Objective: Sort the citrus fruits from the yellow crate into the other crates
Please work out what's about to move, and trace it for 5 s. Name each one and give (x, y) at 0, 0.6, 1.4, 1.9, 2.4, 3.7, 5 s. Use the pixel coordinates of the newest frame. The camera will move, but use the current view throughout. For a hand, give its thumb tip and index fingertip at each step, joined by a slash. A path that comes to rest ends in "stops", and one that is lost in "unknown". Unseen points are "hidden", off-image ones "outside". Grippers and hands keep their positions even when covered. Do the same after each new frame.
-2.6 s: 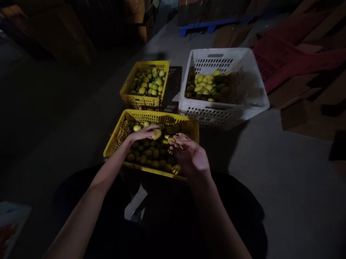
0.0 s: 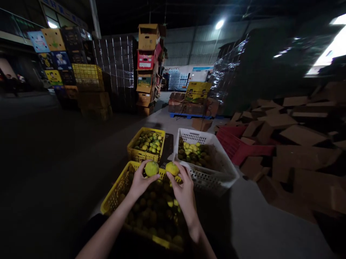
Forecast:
large green-yellow lemon: (151, 169) (155, 170) (152, 174) (152, 176) (147, 174) (160, 176) (166, 177)
small yellow lemon: (172, 168) (173, 176) (169, 173) (156, 167) (145, 163) (148, 169) (148, 170)
left hand: (160, 176)/(153, 162) (152, 160)/(160, 170) (151, 164)/(157, 167) (149, 166)/(154, 165) (143, 162)/(148, 161) (146, 164)/(150, 160) (146, 165)/(149, 163)
right hand: (170, 171)/(171, 162) (176, 166)/(171, 170) (173, 167)/(169, 169) (151, 174)/(152, 163) (145, 182)/(150, 168) (164, 166)/(160, 169) (170, 168)/(168, 169)

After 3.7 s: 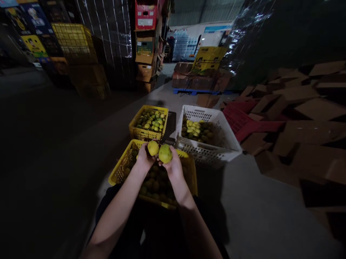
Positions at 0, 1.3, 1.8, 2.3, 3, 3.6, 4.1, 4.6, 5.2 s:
large green-yellow lemon: (165, 154) (172, 155) (169, 158) (172, 155) (180, 154) (177, 151) (179, 147) (175, 149) (175, 155)
small yellow lemon: (153, 148) (153, 149) (153, 148) (153, 148) (158, 142) (159, 145) (161, 143) (154, 147) (154, 150)
left hand: (150, 143)/(155, 139) (151, 144)/(154, 142) (151, 144)/(158, 141) (149, 142)/(158, 144) (159, 139)/(158, 141) (165, 149)/(157, 138) (160, 144)/(158, 140) (151, 140)/(158, 140) (152, 139)/(159, 145)
right hand: (171, 144)/(166, 148) (176, 146)/(173, 148) (173, 146)/(169, 149) (177, 146)/(175, 148) (181, 150)/(180, 148) (168, 152)/(180, 146) (179, 150)/(181, 144) (182, 149)/(179, 149) (182, 146)/(175, 149)

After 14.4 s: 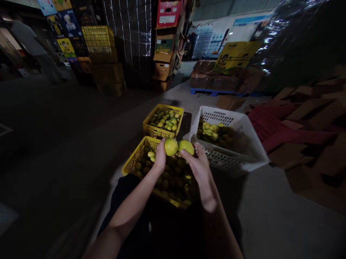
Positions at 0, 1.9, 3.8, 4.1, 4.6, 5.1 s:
oval greenish lemon: (187, 148) hidden (199, 160) (197, 156) (199, 160) (185, 169)
round yellow-green lemon: (171, 147) (168, 144) (173, 150) (176, 150) (173, 150) (160, 150)
left hand: (164, 137)/(170, 142) (162, 137)/(174, 138) (171, 139)/(177, 139) (172, 141)/(177, 140) (170, 143)/(176, 139) (157, 143)/(158, 142)

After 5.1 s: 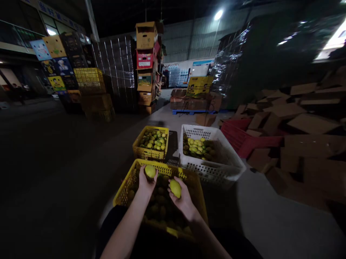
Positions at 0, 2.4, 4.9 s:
round yellow-green lemon: (150, 171) (155, 179) hidden
left hand: (146, 165)/(147, 164) (154, 173)/(158, 172) (143, 216)/(142, 214)

